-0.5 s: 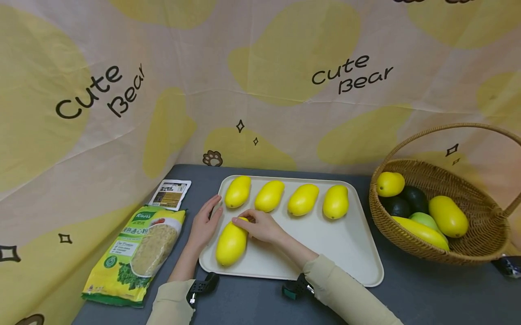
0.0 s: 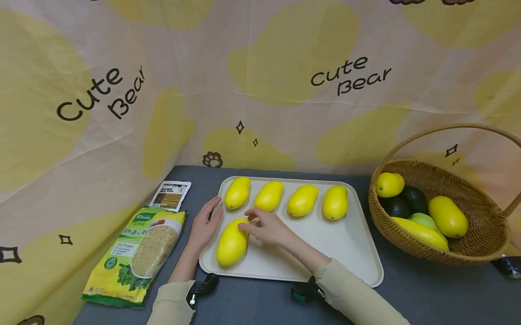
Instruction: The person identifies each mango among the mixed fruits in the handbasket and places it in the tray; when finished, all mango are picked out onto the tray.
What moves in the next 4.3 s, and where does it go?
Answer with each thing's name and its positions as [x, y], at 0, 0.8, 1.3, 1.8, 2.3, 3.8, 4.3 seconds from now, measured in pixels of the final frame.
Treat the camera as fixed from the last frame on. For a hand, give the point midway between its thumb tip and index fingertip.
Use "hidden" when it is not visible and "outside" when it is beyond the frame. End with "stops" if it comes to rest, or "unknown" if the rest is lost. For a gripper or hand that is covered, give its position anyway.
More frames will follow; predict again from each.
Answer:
yellow mango: [389, 185] [389, 185] [389, 185] [389, 185] [389, 185] [316, 238] [278, 247]
right hand: [239, 221] [340, 208] [391, 174] [386, 178] [385, 179] [312, 232] [273, 242]

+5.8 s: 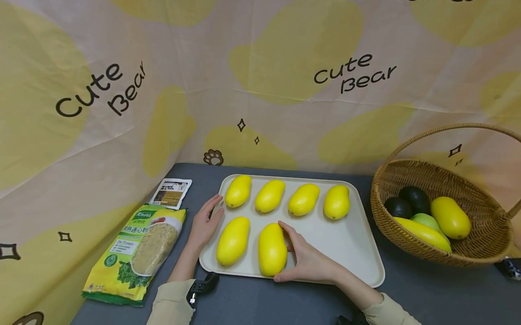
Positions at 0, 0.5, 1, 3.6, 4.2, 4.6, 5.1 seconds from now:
yellow mango: [451, 218] [451, 218] [451, 218] hidden [422, 198] [374, 230] [330, 248]
right hand: [273, 248] [274, 246] [285, 237] unknown

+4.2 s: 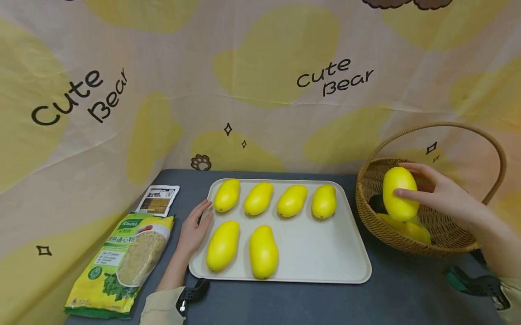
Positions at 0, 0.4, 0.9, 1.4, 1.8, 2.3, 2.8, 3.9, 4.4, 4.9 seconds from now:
yellow mango: [401, 194] [357, 227] [317, 246] [307, 251] [304, 251] stops
right hand: [398, 179] [349, 211] [307, 233] [296, 237] [294, 236] [292, 235] [291, 236] [332, 211] [384, 210] [388, 229]

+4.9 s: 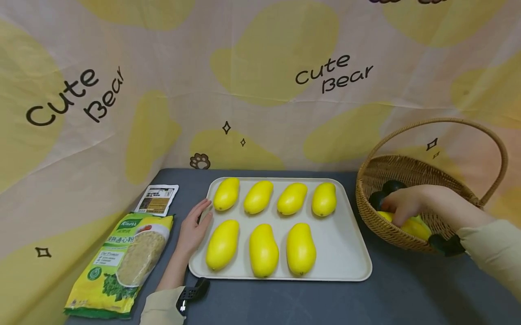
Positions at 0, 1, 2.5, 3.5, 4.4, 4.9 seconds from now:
yellow mango: [406, 226] [401, 200] [349, 241] [343, 249] stops
right hand: [388, 227] [396, 190] [350, 235] [339, 242] [343, 250] [343, 251]

